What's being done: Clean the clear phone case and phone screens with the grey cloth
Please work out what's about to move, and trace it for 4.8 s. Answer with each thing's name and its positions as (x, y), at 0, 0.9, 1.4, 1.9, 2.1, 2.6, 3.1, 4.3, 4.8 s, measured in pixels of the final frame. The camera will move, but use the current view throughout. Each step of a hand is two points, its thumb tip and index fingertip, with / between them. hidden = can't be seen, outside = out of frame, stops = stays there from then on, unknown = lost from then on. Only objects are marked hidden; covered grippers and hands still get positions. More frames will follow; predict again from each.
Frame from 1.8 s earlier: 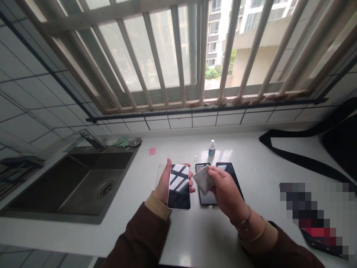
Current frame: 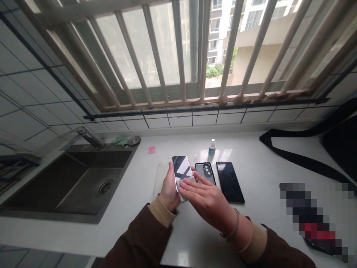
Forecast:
smartphone with light-coloured edges: (184, 176) (189, 179) (181, 172) (186, 176) (188, 178) (181, 172) (188, 178) (192, 183) (187, 173)
grey cleaning cloth: (187, 185) (190, 172) (183, 201) (209, 168) (205, 167) (188, 190) (214, 164) (192, 173) (186, 187)
left hand: (173, 163)/(190, 164) (184, 164)/(198, 165) (173, 161)/(189, 165) (179, 161)/(198, 165) (181, 163)/(198, 168) (173, 160)/(189, 161) (181, 163)/(201, 168) (181, 165)/(205, 172) (183, 164)/(198, 173)
right hand: (189, 195)/(177, 193) (198, 182)/(186, 172) (190, 205)/(177, 204) (216, 165)/(207, 160) (209, 171)/(201, 163) (197, 196)/(186, 195) (220, 161)/(211, 158) (195, 192)/(182, 186) (192, 200)/(178, 198)

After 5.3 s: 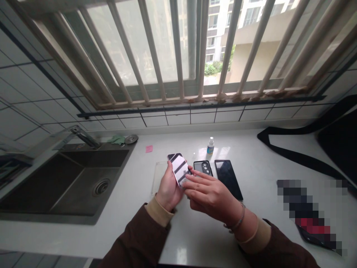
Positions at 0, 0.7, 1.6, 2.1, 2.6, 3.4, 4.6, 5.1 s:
smartphone with light-coloured edges: (180, 170) (176, 166) (186, 171) (175, 165) (168, 167) (169, 168) (194, 186) (193, 181)
grey cleaning cloth: (187, 179) (197, 172) (195, 166) (192, 180) (192, 181) (188, 196) (202, 162) (201, 159)
left hand: (171, 161)/(187, 162) (168, 159)/(184, 157) (178, 162)/(190, 164) (166, 159)/(180, 157) (159, 164)/(169, 156) (162, 159)/(172, 158) (192, 170)/(207, 185) (186, 164)/(205, 177)
right hand: (192, 196)/(181, 199) (204, 176)/(195, 174) (199, 172)/(192, 165) (196, 177)/(188, 172) (194, 175)/(186, 171) (194, 183)/(184, 183) (207, 168)/(200, 160) (207, 164)/(202, 157)

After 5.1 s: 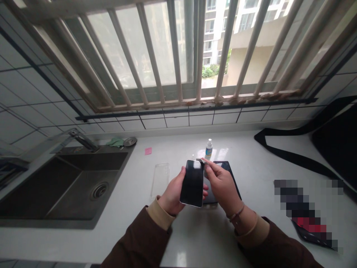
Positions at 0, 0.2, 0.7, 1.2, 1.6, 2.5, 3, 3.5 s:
smartphone with light-coloured edges: (192, 183) (189, 181) (180, 173) (157, 175) (158, 180) (162, 178) stops
grey cleaning cloth: (200, 161) (200, 161) (198, 174) (200, 172) (200, 173) (198, 176) (197, 177) (193, 180)
left hand: (185, 166)/(204, 178) (181, 165)/(201, 176) (178, 165)/(186, 166) (160, 167)/(161, 169) (159, 172)/(161, 176) (169, 174)/(158, 175) (169, 174)/(157, 176) (172, 174)/(158, 174)
right hand: (206, 166)/(201, 159) (205, 166)/(201, 159) (202, 169)/(196, 166) (205, 167)/(199, 164) (205, 168)/(199, 165) (201, 170)/(195, 169) (201, 171)/(194, 170) (196, 176)/(191, 175)

